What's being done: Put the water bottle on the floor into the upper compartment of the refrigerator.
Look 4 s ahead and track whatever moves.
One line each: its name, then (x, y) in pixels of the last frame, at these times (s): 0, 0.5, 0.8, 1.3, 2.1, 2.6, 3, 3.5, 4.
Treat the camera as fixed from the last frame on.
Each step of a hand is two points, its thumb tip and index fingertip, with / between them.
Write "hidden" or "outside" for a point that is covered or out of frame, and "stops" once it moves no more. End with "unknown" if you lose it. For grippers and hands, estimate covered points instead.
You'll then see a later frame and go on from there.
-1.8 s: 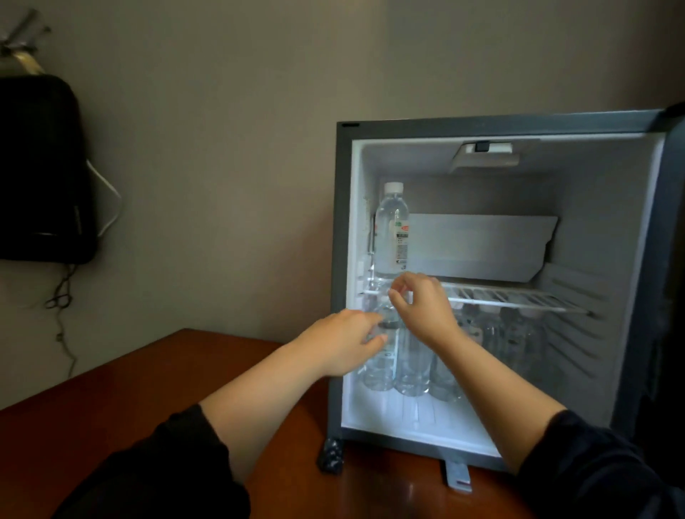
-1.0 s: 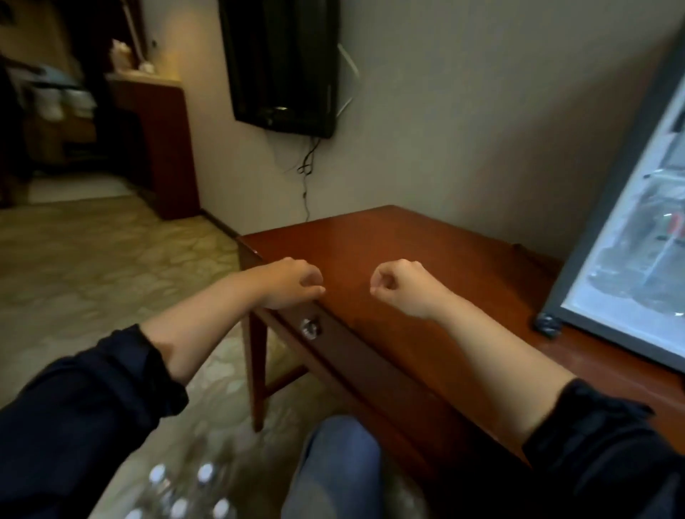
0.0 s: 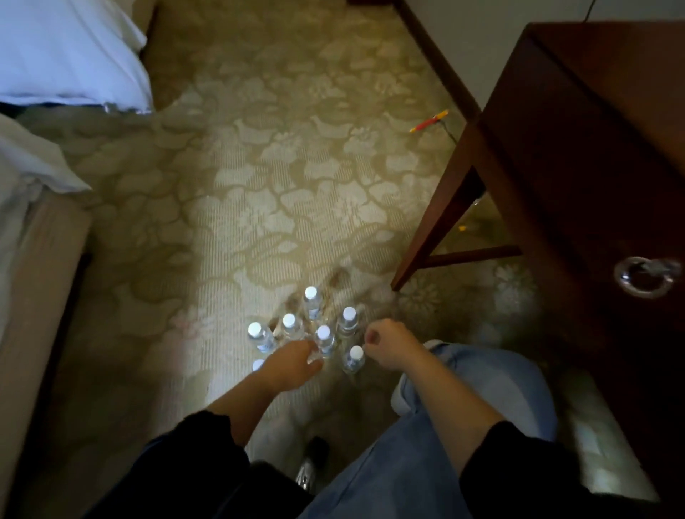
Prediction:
clear water bottle with white cap: (354, 360) (354, 360) (359, 355) (362, 338) (508, 251) hidden hidden hidden hidden
left hand: (323, 359)/(322, 360) (357, 354)/(355, 348) (365, 360)/(361, 339) (361, 334)/(363, 323) (554, 174)/(563, 168) unknown
right hand: (365, 344)/(370, 350) (378, 319)/(376, 317) (382, 296)/(380, 295) (386, 305)/(382, 303) (456, 254)/(488, 184) unknown

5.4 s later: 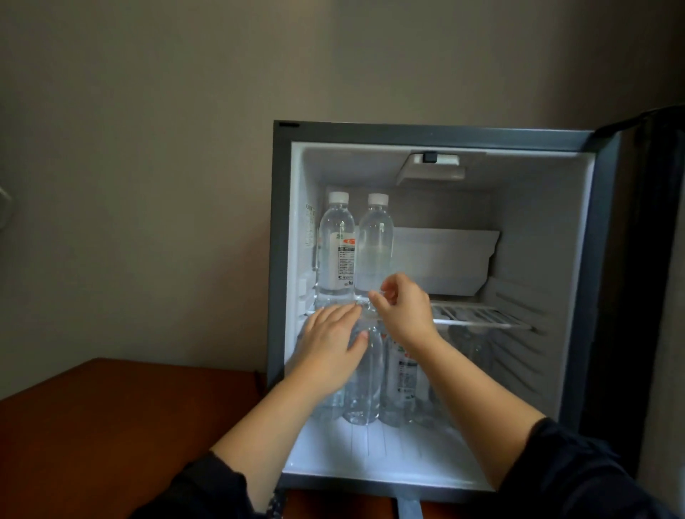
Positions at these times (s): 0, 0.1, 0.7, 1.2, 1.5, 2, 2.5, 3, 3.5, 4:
left hand: (366, 326)/(361, 295) (359, 336)/(358, 302) (135, 498)/(140, 487) outside unknown
right hand: (371, 289)/(380, 290) (371, 294)/(375, 299) (184, 439)/(191, 440) outside unknown

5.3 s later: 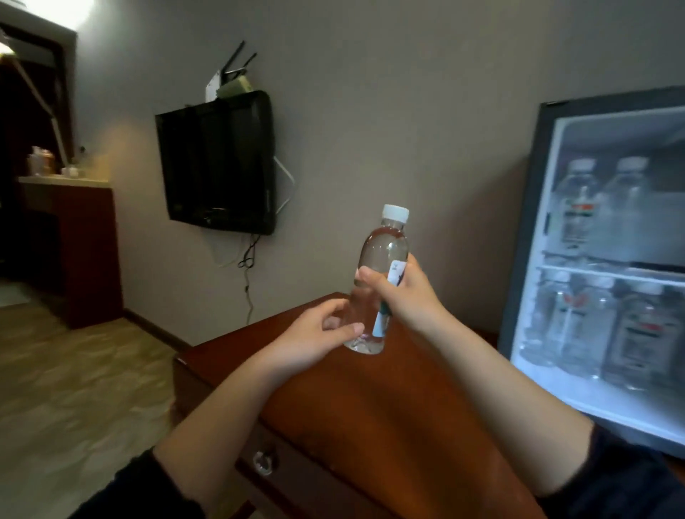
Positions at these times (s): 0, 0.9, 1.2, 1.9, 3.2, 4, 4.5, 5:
clear water bottle with white cap: (378, 281) (672, 198) outside (675, 212) (680, 231) stops
left hand: (364, 325)/(364, 306) (662, 252)/(621, 213) (656, 269)/(634, 237) (636, 302)/(627, 282) (346, 375)/(339, 377) outside outside outside
right hand: (354, 273)/(372, 263) (619, 211)/(638, 208) (663, 218)/outside (643, 239)/(678, 236) (373, 374)/(373, 375) outside outside outside

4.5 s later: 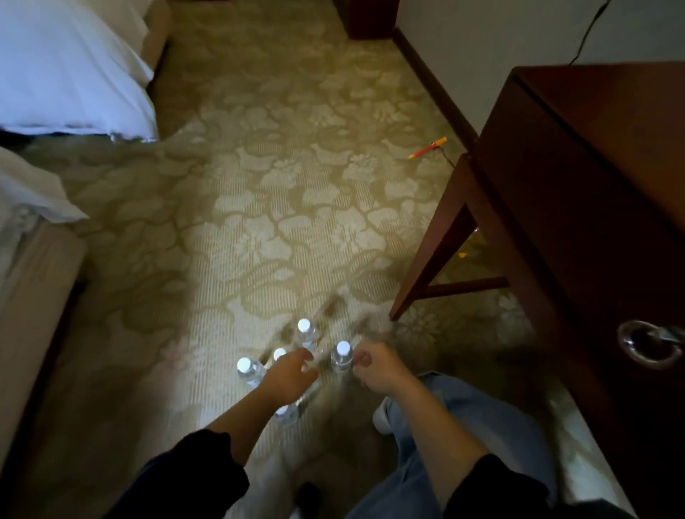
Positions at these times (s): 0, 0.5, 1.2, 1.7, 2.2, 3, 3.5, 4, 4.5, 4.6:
clear water bottle with white cap: (342, 357) (342, 357) (344, 357) (350, 357) (404, 355) hidden hidden hidden hidden hidden
left hand: (317, 369)/(313, 358) (352, 361)/(342, 340) (349, 356)/(343, 348) (355, 340)/(354, 336) (440, 328)/(437, 310) unknown
right hand: (356, 369)/(352, 368) (380, 355)/(379, 352) (389, 344)/(387, 342) (370, 372)/(376, 347) (371, 376)/(393, 311) unknown

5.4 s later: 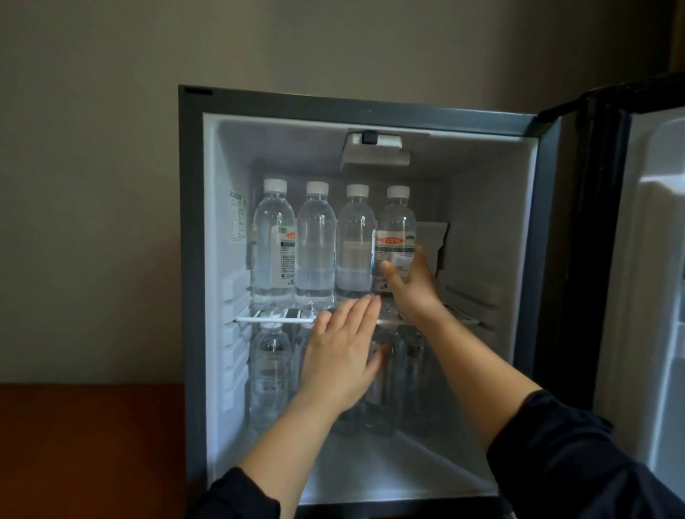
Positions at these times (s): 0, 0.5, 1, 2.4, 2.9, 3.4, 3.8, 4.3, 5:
left hand: (384, 352)/(372, 302) (368, 358)/(367, 313) (152, 518)/(167, 511) unknown
right hand: (382, 259)/(397, 243) (389, 296)/(394, 286) (223, 431)/(227, 427) unknown

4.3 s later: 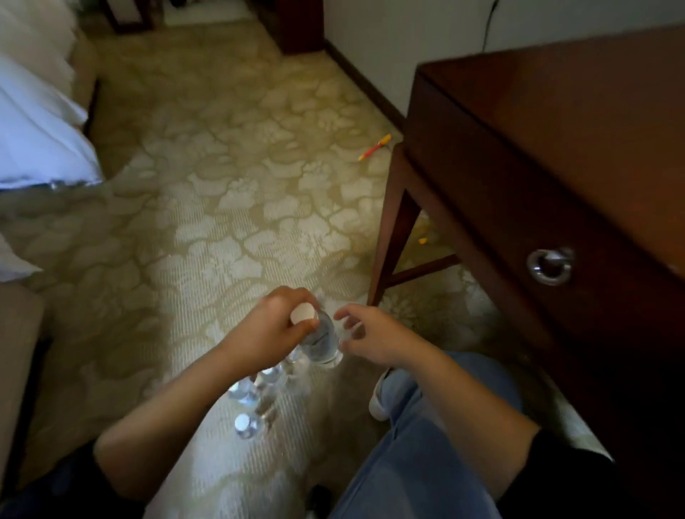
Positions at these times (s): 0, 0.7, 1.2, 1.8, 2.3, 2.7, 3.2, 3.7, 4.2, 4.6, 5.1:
clear water bottle with white cap: (317, 335) (621, 339) hidden hidden hidden hidden hidden hidden hidden hidden hidden
left hand: (317, 315)/(322, 309) outside unknown
right hand: (334, 345)/(330, 316) (531, 337)/(549, 247) unknown

